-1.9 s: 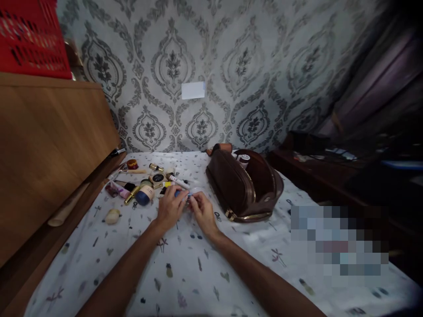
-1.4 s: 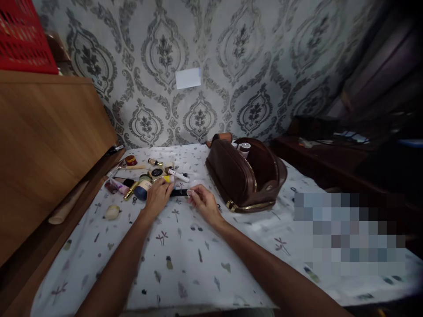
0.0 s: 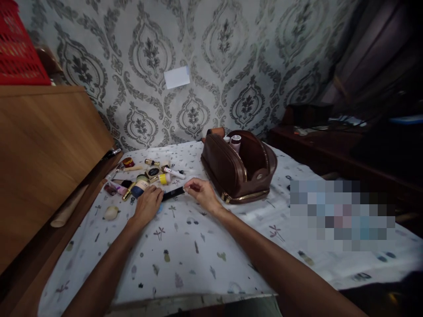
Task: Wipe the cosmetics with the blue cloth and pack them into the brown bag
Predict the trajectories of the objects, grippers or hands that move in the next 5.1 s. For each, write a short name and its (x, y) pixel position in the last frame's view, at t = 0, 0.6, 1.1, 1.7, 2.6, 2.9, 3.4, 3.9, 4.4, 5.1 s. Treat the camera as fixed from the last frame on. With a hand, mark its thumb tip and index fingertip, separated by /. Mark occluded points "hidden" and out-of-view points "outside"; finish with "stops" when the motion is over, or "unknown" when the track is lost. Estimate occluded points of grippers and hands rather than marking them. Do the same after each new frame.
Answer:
blue cloth: (161, 209) (168, 205) (152, 215) (165, 214) (159, 228) (150, 207) (160, 214) (157, 213) (165, 217) (173, 209)
black tube with silver cap: (174, 193) (176, 195) (170, 198) (175, 198) (174, 199) (178, 201) (173, 200) (178, 213) (179, 213) (181, 188)
left hand: (162, 192)/(162, 197) (173, 188)/(173, 195) (157, 200)/(157, 203) (171, 195)/(171, 204) (172, 213)/(173, 212) (155, 188)/(159, 184) (161, 189)/(161, 196) (159, 188)/(161, 192) (159, 182)/(160, 193) (180, 212)/(177, 205)
right hand: (184, 188)/(185, 187) (179, 195)/(181, 193) (178, 194)/(182, 188) (176, 203)/(176, 197) (173, 199)/(171, 201) (173, 198)/(174, 201) (169, 209)/(175, 203) (173, 198)/(168, 216) (172, 205)/(172, 205) (181, 189)/(183, 188)

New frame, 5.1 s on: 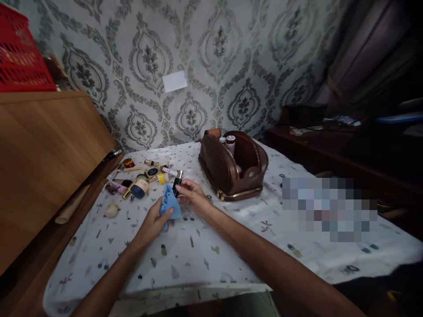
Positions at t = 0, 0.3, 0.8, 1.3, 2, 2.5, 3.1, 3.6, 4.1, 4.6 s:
blue cloth: (170, 205) (162, 206) (158, 184) (199, 179) (183, 194) stops
black tube with silver cap: (177, 185) (175, 190) (185, 184) (260, 143) (245, 140) hidden hidden hidden hidden hidden
left hand: (176, 207)/(174, 202) (165, 206)/(161, 213) (163, 185)/(161, 185) (208, 182)/(197, 179) (189, 196)/(181, 193) (191, 197)/(183, 195) (190, 198)/(185, 194) (190, 200)/(184, 195) (191, 199)/(186, 195) (188, 195)/(185, 192)
right hand: (177, 186)/(179, 186) (184, 176)/(181, 174) (201, 190)/(203, 189) (297, 122)/(286, 127) (245, 137)/(244, 136) (240, 141)/(236, 143) (237, 147)/(234, 143) (242, 136)/(240, 139) (241, 137)/(240, 137) (224, 138)/(226, 143)

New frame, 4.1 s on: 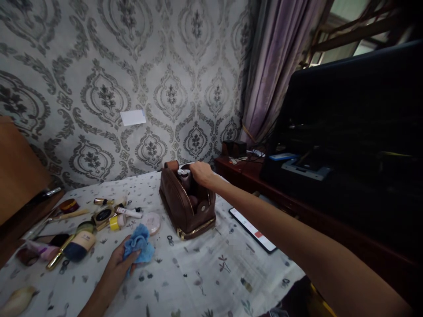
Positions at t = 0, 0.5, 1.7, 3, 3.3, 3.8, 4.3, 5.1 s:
blue cloth: (139, 245) (138, 242) (112, 230) (112, 244) (114, 243) (108, 247) (110, 245) (106, 244)
small jar with yellow lid: (117, 223) (117, 223) (117, 251) (127, 245) (126, 245) (124, 250) (125, 247) (122, 249)
left hand: (145, 249)/(141, 243) (143, 244)/(141, 238) (113, 231)/(117, 234) (114, 240)/(127, 237) (120, 252)/(125, 236) (115, 252)/(120, 246) (115, 249)/(121, 239) (113, 249)/(115, 238)
right hand: (192, 172)/(192, 171) (176, 176)/(179, 181) (118, 262)/(117, 239) (118, 258)/(130, 244) (125, 239)/(131, 252) (113, 266)/(128, 250) (118, 253)/(127, 248) (118, 258)/(122, 245)

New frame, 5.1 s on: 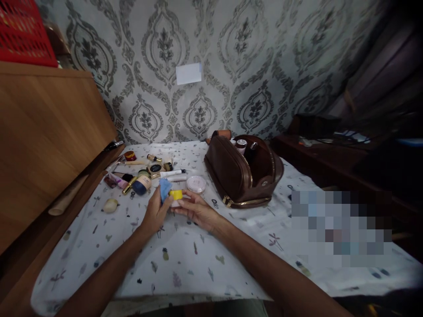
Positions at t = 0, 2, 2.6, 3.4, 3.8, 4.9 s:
blue cloth: (165, 189) hidden (213, 191) (244, 191) (242, 195) (224, 193)
small jar with yellow lid: (176, 197) (195, 188) (229, 170) (266, 161) (258, 176) hidden
right hand: (179, 202)/(178, 194) (186, 197)/(191, 183) (222, 179)/(228, 164) (259, 168)/(260, 159) (260, 182)/(251, 180) (255, 177)/(245, 182)

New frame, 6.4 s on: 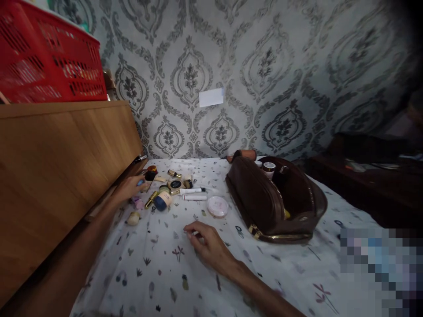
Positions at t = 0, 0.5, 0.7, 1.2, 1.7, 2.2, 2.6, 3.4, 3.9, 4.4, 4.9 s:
blue cloth: (141, 182) (187, 217) (185, 200) (185, 212) (183, 212) (190, 219) (190, 209) (186, 212) (188, 205) (202, 216) (195, 216)
beige foundation bottle with black cap: (146, 177) (201, 215) (199, 217) (195, 230) (195, 229) (197, 230) (201, 222) (190, 226) (196, 226) (214, 209) (213, 217)
left hand: (147, 183)/(146, 181) (193, 206)/(193, 206) (191, 202)/(192, 191) (194, 209)/(191, 217) (190, 205)/(192, 214) (194, 210)/(197, 216) (193, 211)/(196, 198) (182, 198)/(190, 211) (191, 207)/(191, 197) (204, 225)/(210, 210) (198, 216)/(200, 213)
right hand: (189, 234)/(184, 233) (194, 228)/(195, 217) (194, 231)/(196, 224) (190, 238)/(193, 236) (191, 238)/(192, 236) (191, 236)/(193, 235) (196, 232)/(198, 228) (189, 235)/(190, 233) (196, 229)/(193, 225) (212, 212)/(209, 210) (214, 210)/(213, 212)

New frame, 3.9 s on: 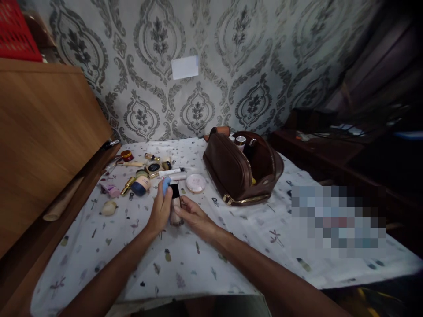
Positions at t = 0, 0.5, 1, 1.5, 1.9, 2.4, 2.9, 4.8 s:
blue cloth: (166, 186) (181, 194) (174, 195) (190, 206) (173, 190) (188, 206) (187, 210) (238, 155)
beige foundation bottle with black cap: (175, 203) (192, 185) (191, 192) (188, 188) (189, 202) (195, 194) (197, 194) (277, 134)
left hand: (169, 187)/(170, 177) (183, 201)/(189, 187) (176, 194)/(178, 191) (189, 210)/(194, 209) (175, 193)/(177, 190) (189, 207)/(192, 205) (198, 213)/(196, 206) (255, 141)/(241, 148)
right hand: (174, 207)/(172, 203) (190, 188)/(187, 187) (192, 186)/(191, 188) (192, 186)/(191, 194) (188, 188)/(185, 191) (195, 181)/(190, 191) (205, 182)/(195, 185) (283, 135)/(281, 123)

